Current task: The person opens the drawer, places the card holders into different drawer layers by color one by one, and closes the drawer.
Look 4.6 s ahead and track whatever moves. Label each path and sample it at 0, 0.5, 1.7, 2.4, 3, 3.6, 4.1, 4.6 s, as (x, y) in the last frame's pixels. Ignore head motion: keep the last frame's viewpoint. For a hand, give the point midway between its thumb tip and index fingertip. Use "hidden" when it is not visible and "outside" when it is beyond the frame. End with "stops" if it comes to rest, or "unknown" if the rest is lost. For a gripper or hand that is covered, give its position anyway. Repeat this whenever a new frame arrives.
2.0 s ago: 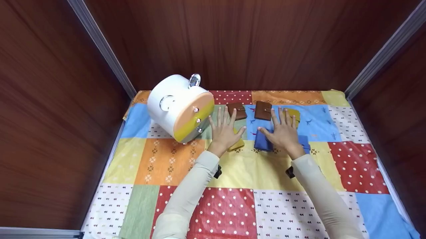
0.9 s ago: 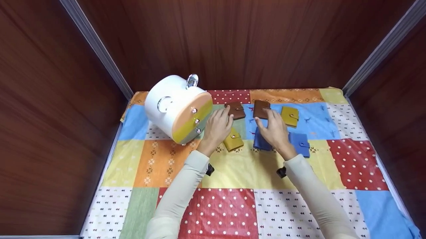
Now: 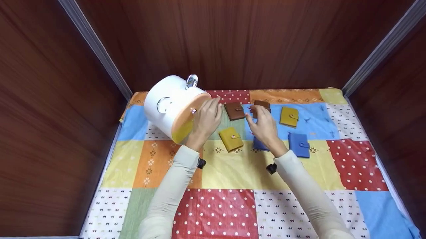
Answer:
orange drawer: (189, 111) (189, 111) (189, 111) (189, 111) (189, 111) (198, 102) stops
left hand: (224, 98) (218, 95) (205, 92) (199, 97) (198, 100) stops
right hand: (250, 109) (245, 106) (218, 106) (206, 105) (200, 107) stops

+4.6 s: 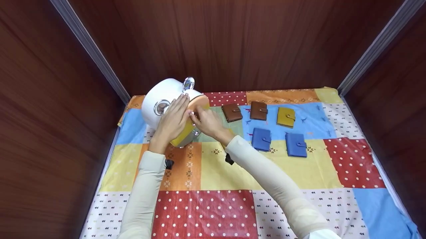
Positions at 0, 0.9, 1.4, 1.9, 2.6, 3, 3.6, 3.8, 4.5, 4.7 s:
orange drawer: (195, 105) (195, 112) (198, 116) (200, 118) (201, 120) stops
right hand: (196, 112) (203, 116) (206, 120) (210, 123) (214, 127) (217, 128) (218, 127) stops

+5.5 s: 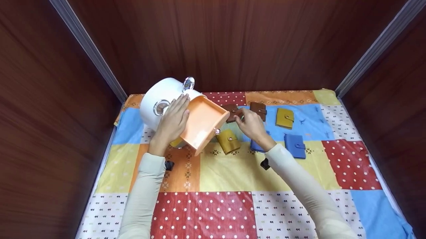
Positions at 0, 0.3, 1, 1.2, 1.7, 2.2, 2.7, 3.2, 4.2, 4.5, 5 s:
right hand: (238, 113) (240, 109) (242, 104) (243, 104) (244, 105) (245, 108) (242, 111) (242, 114) (235, 115) (236, 120) (242, 119)

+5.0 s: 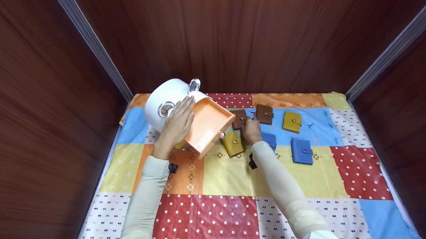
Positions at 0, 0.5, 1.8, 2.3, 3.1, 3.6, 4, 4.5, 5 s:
brown card holder: (239, 119) (241, 119) (243, 121) (244, 121) (243, 114) (243, 111) (244, 108) (244, 104) (244, 101)
right hand: (247, 122) (253, 120) (252, 119) (252, 117) (252, 109) (252, 106) (253, 103) (254, 99) (255, 95)

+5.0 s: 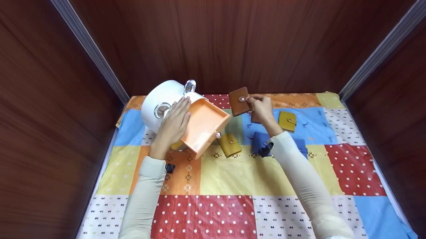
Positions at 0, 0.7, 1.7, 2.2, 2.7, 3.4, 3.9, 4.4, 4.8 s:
brown card holder: (240, 102) (238, 99) (229, 98) (219, 100) (211, 107) (204, 112) (201, 114) (198, 117) (198, 121)
right hand: (250, 96) (249, 94) (240, 93) (230, 95) (221, 100) (214, 105) (210, 108) (204, 112) (205, 114)

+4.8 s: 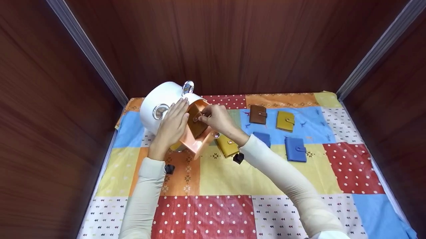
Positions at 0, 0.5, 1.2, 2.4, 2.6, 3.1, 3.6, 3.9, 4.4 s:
right hand: (203, 114) (204, 114) (208, 113) (237, 99) (243, 98) (257, 99) (263, 104) (264, 107) (266, 112)

